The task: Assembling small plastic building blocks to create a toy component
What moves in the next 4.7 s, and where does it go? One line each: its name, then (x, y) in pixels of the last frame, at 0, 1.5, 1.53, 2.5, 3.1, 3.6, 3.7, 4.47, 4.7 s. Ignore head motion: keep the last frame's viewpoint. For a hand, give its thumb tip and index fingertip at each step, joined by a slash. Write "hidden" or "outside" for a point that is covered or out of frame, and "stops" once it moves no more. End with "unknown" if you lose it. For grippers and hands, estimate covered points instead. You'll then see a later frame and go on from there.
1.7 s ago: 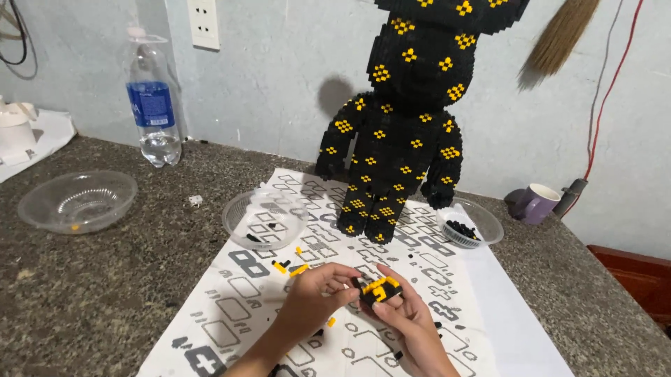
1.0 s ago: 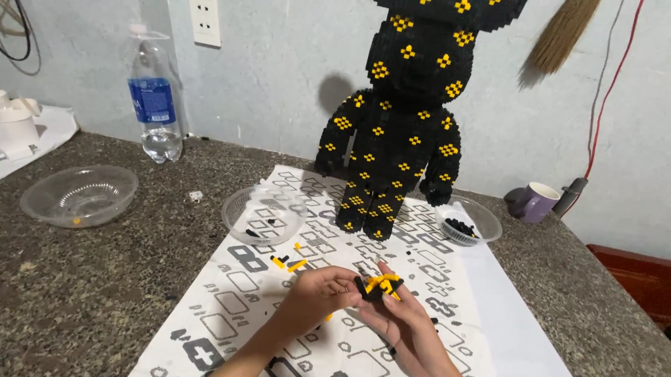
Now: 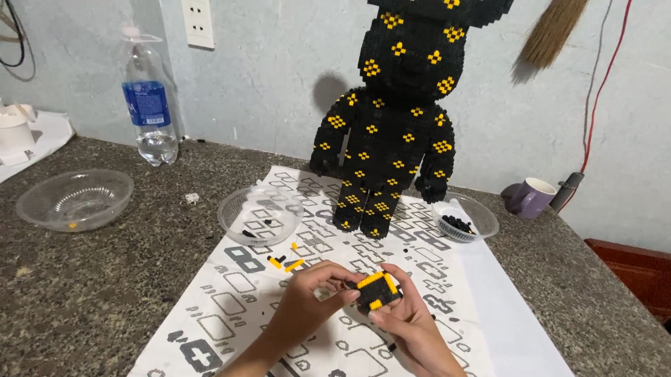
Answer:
black and yellow block assembly: (377, 290) (387, 288) (391, 287) (358, 319) (355, 306) (358, 301) stops
yellow block panel: hidden hidden hidden hidden (382, 291) (368, 301) (367, 302) stops
left hand: (356, 293)/(360, 281) (330, 285)/(334, 282) (329, 288)/(332, 285) (330, 294)/(338, 297) (347, 311)/(350, 304) (354, 316)/(352, 309) stops
right hand: (372, 312)/(381, 265) (403, 292)/(399, 277) (406, 290)/(402, 276) (376, 302)/(377, 289) (377, 303)/(379, 280) (369, 306)/(363, 291) (369, 305)/(362, 295) (373, 306)/(356, 299) (372, 308)/(358, 299)

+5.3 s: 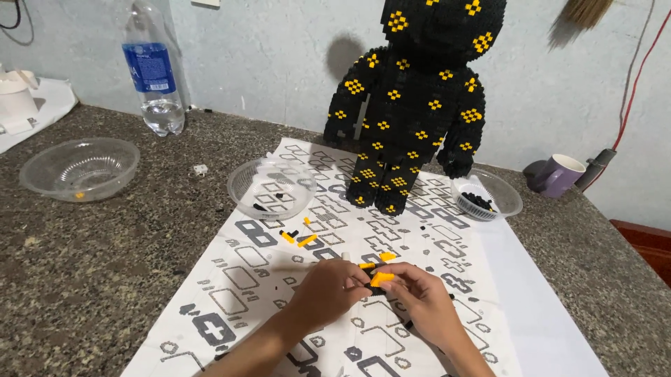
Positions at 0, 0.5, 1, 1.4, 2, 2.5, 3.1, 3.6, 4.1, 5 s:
yellow block panel: (383, 280) (383, 279) (383, 279) (380, 281) (380, 281) (381, 281) (381, 280) (382, 272) (384, 254) (391, 259)
left hand: (368, 291)/(367, 284) (369, 291)/(367, 283) (368, 291)/(368, 283) (367, 291)/(367, 285) (367, 291)/(367, 283) (367, 285)/(365, 290) (363, 286)/(366, 281) (366, 277)/(367, 279) (369, 266)/(370, 265) (380, 278)/(380, 272)
right hand: (386, 281)/(377, 273) (387, 281)/(377, 273) (388, 281)/(378, 275) (387, 284)/(374, 275) (380, 285)/(371, 274) (378, 285)/(372, 276) (378, 283)/(370, 275) (382, 280)/(378, 261) (373, 292)/(389, 246) (382, 290)/(391, 252)

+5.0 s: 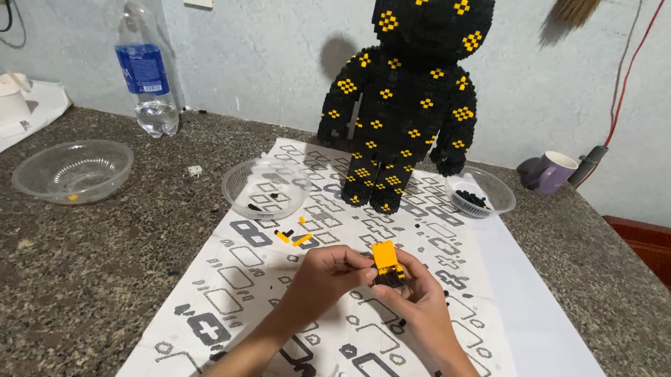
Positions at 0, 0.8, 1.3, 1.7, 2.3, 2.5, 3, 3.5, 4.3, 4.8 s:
yellow block panel: (385, 256) (387, 256) (388, 254) (387, 255) (387, 254) (387, 254) (375, 241) stops
small black block cluster with yellow bits: (390, 278) (392, 279) (393, 277) (392, 278) (394, 276) (394, 276) (391, 262) (393, 263) (394, 261) (387, 258)
right hand: (376, 286)/(385, 248) (372, 297)/(386, 248) (375, 294)/(383, 255) (375, 296)/(385, 255) (374, 293)/(387, 254) (375, 293)/(387, 254) (379, 278)/(397, 237) (381, 275)/(401, 249) (382, 276)/(401, 245) (374, 276)/(395, 243)

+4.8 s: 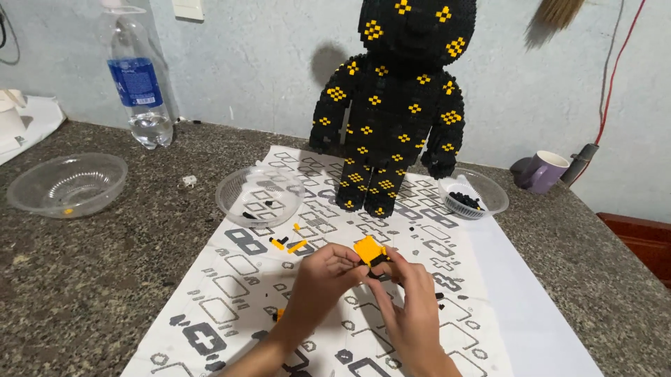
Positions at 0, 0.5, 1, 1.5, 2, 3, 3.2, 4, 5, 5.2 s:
black and yellow block assembly: hidden (375, 280) (375, 280) (375, 280) (375, 280) (375, 280) (375, 280) (375, 280) (375, 280) (366, 292)
yellow block panel: (368, 249) (365, 250) (368, 251) (363, 252) (364, 250) (366, 253) (366, 253) (372, 253) (372, 292) (372, 294)
small black block cluster with yellow bits: (381, 264) hidden hidden hidden hidden hidden hidden (390, 272) (401, 273) (401, 273)
left hand: (366, 272)/(358, 267) (363, 271)/(358, 269) (364, 273)/(360, 271) (363, 270)/(358, 271) (366, 271)/(363, 271) (368, 274)/(365, 273) (368, 274)/(366, 274) (366, 272)/(370, 274) (356, 297)/(352, 298) (355, 308)/(352, 295)
right hand: (367, 282)/(387, 249) (366, 291)/(387, 247) (367, 292)/(389, 253) (367, 286)/(383, 253) (370, 287)/(383, 264) (374, 289)/(388, 264) (374, 290)/(390, 264) (378, 290)/(395, 273) (370, 298)/(363, 283) (367, 301)/(362, 290)

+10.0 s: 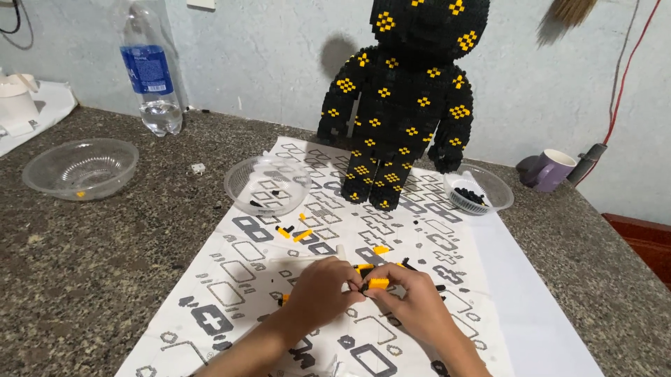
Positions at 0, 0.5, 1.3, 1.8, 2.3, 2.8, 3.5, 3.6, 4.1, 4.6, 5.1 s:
yellow block panel: (379, 283) (387, 271) (394, 292) (387, 278) (392, 277) (396, 283) (394, 283) (393, 283) (395, 282) (356, 289) (355, 299)
small white plastic hammer: (326, 256) (326, 256) (326, 256) hidden hidden hidden hidden hidden hidden (330, 256) (336, 265)
left hand: (363, 297)/(359, 286) (360, 300)/(357, 286) (383, 305)/(395, 283) (377, 278)/(384, 271) (378, 277)/(383, 267) (378, 280)/(381, 274) (377, 280)/(381, 273) (378, 282)/(382, 273) (374, 279)/(384, 270) (322, 270)/(312, 260) (327, 274)/(337, 269)
right hand: (368, 290)/(365, 284) (379, 275)/(371, 263) (389, 290)/(386, 268) (396, 281)/(375, 266) (391, 283)/(385, 270) (397, 286)/(389, 275) (393, 287)/(386, 277) (391, 286)/(384, 279) (393, 285)/(384, 277) (351, 295)/(355, 295) (348, 306)/(347, 298)

